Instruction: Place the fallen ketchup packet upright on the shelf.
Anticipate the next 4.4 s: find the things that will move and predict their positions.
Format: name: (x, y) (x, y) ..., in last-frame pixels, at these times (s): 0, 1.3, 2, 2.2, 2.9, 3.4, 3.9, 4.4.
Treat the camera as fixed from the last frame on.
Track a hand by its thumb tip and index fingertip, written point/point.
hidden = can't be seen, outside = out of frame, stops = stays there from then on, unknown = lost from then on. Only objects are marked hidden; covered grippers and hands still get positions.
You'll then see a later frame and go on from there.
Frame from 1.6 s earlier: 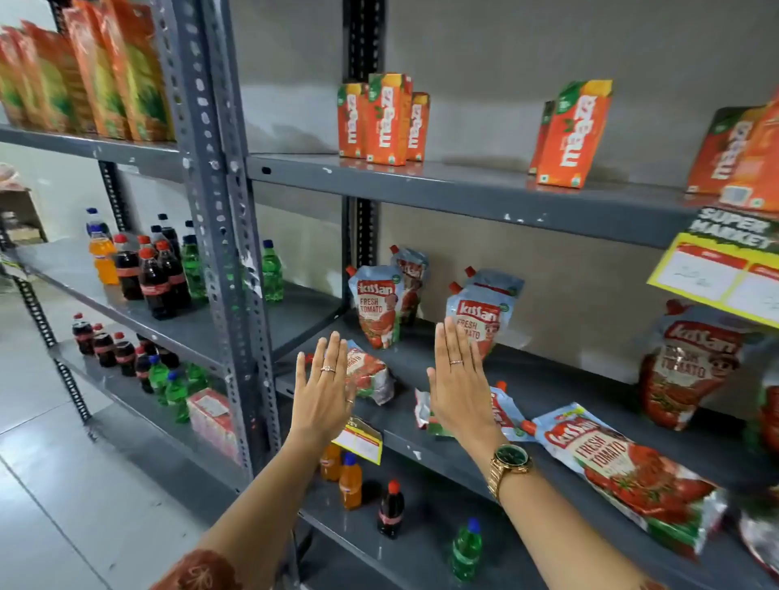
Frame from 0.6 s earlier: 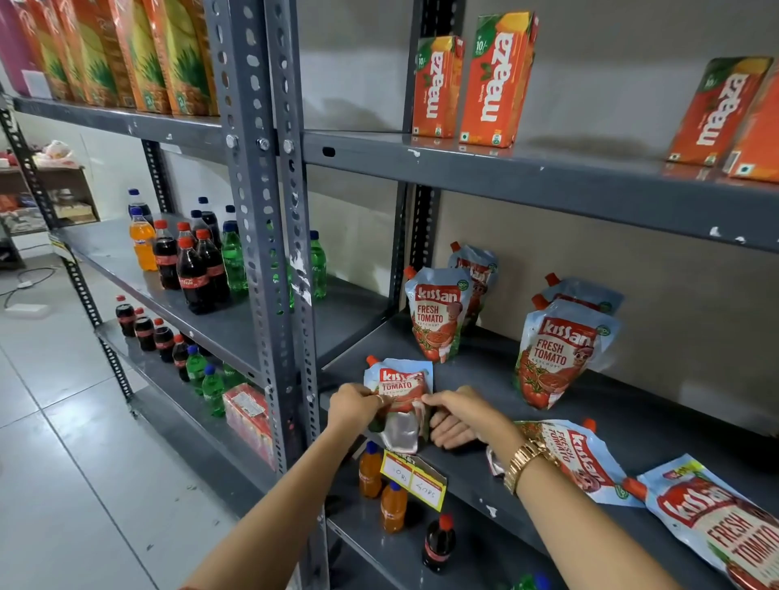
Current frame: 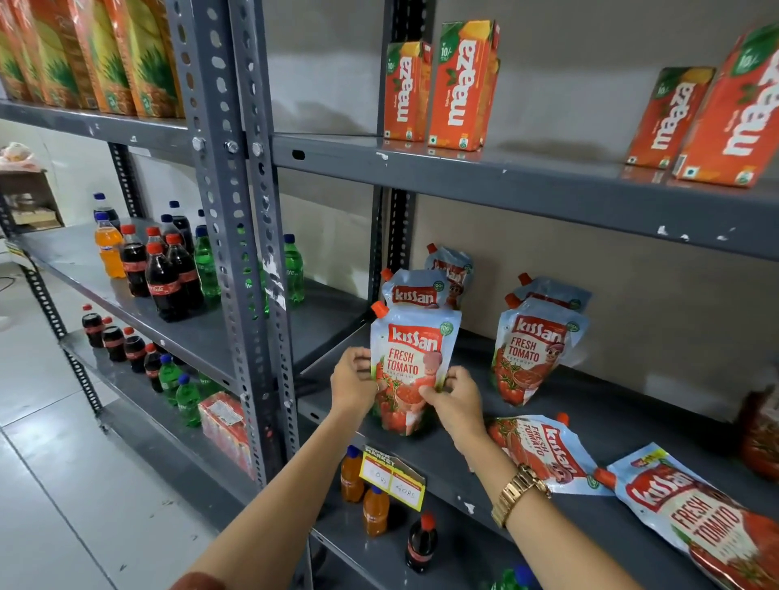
small Kissan ketchup pouch: (544, 451) (529, 454) (545, 441) (553, 438) (559, 442) stops
large Kissan ketchup pouch: (704, 517) (704, 517) (704, 517) (704, 517) (667, 504) (672, 536) (691, 544) (716, 483)
left hand: (381, 384)/(373, 360) (497, 431)/(477, 454) (519, 462)/(513, 438) (521, 464)/(510, 435) outside outside/(714, 578) outside/(722, 571) (721, 519)/(725, 500)
right hand: (421, 390)/(436, 384) (537, 470)/(546, 504) (567, 477)/(582, 466) (596, 496)/(588, 473) outside/(771, 519) outside outside outside

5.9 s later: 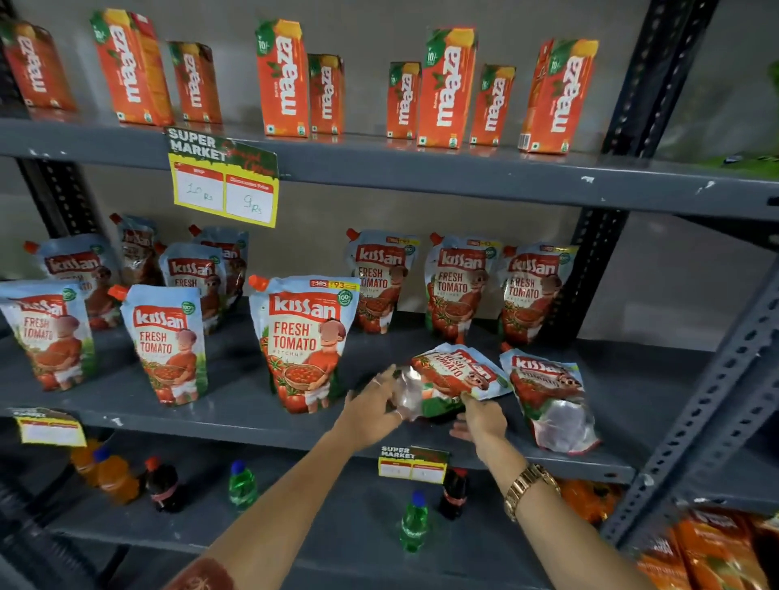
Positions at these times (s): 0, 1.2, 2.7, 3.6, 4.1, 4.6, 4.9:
large Kissan ketchup pouch: (450, 378) (441, 377) (436, 361) stops
large Kissan ketchup pouch: (550, 399) (550, 399) (551, 398) (577, 376) (606, 375) (583, 373) (582, 373)
left hand: (406, 408)/(402, 398) (429, 394)/(427, 373) (542, 393)/(518, 394) (551, 391)/(552, 371) (577, 408)/(560, 382) (551, 403)/(538, 379) (535, 406)/(523, 387)
right hand: (461, 396)/(462, 407) (459, 395)/(456, 380) (571, 397)/(573, 409) (606, 382)/(599, 372) (632, 404)/(614, 405) (597, 405)/(589, 402) (597, 409)/(584, 406)

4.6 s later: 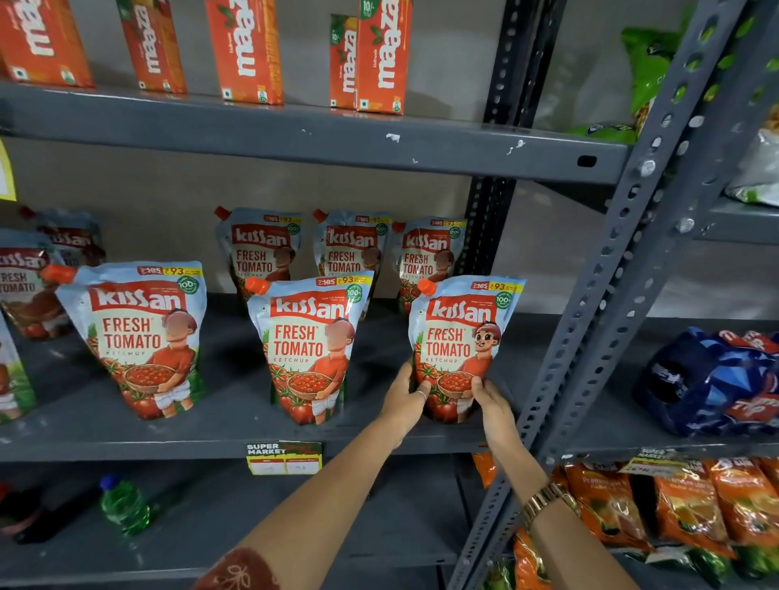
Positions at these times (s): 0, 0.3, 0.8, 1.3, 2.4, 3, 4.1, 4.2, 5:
small Kissan ketchup pouch: (10, 371) (10, 371) (10, 371) (10, 371) (10, 371) (10, 371) (10, 371) (10, 371) outside
large Kissan ketchup pouch: (139, 339) (139, 339) (139, 339) (139, 339) (139, 339) (154, 339) (220, 355) stops
large Kissan ketchup pouch: (309, 348) (309, 348) (310, 337) (321, 344) (353, 355) stops
left hand: (428, 380)/(420, 357) (412, 384)/(406, 365) (330, 367)/(321, 389) (313, 376)/(291, 369) (168, 376)/(171, 381) (125, 416)/(129, 369) (38, 411)/(46, 389) (6, 408)/(10, 391) outside
right hand: (472, 377)/(471, 375) (470, 381)/(463, 379) (387, 391)/(388, 379) (337, 392)/(341, 373) (261, 385)/(257, 375) (173, 386)/(192, 374) (154, 410)/(153, 395) (131, 412)/(128, 397) outside/(16, 378)

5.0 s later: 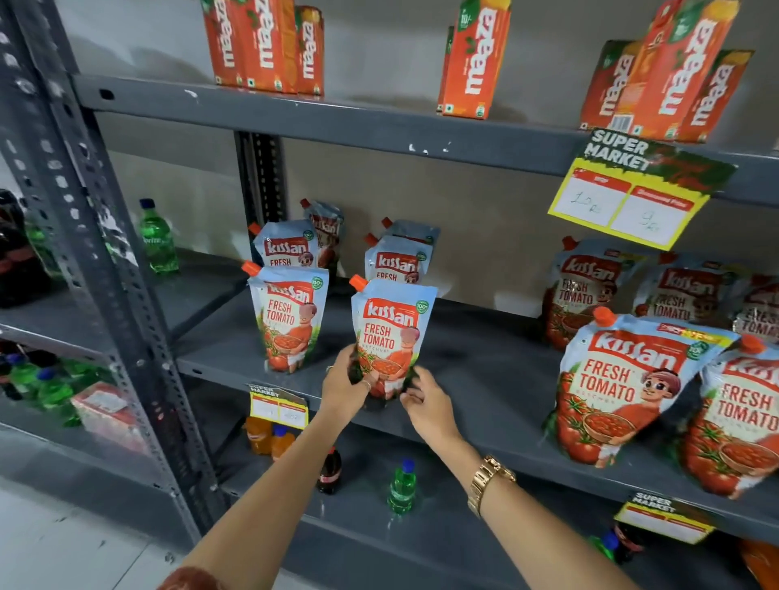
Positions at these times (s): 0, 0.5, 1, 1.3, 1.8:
small Kissan ketchup pouch: (287, 316) (287, 316) (287, 316) (290, 314) (259, 306)
small Kissan ketchup pouch: (389, 337) (369, 333) stops
left hand: (372, 376)/(356, 345) (351, 370)/(334, 344) (280, 347)/(266, 336) (278, 346)/(256, 325) (245, 338)/(229, 315)
right hand: (401, 397)/(406, 367) (388, 389)/(393, 365) (328, 377)/(326, 349) (305, 390)/(316, 338) (285, 377)/(282, 326)

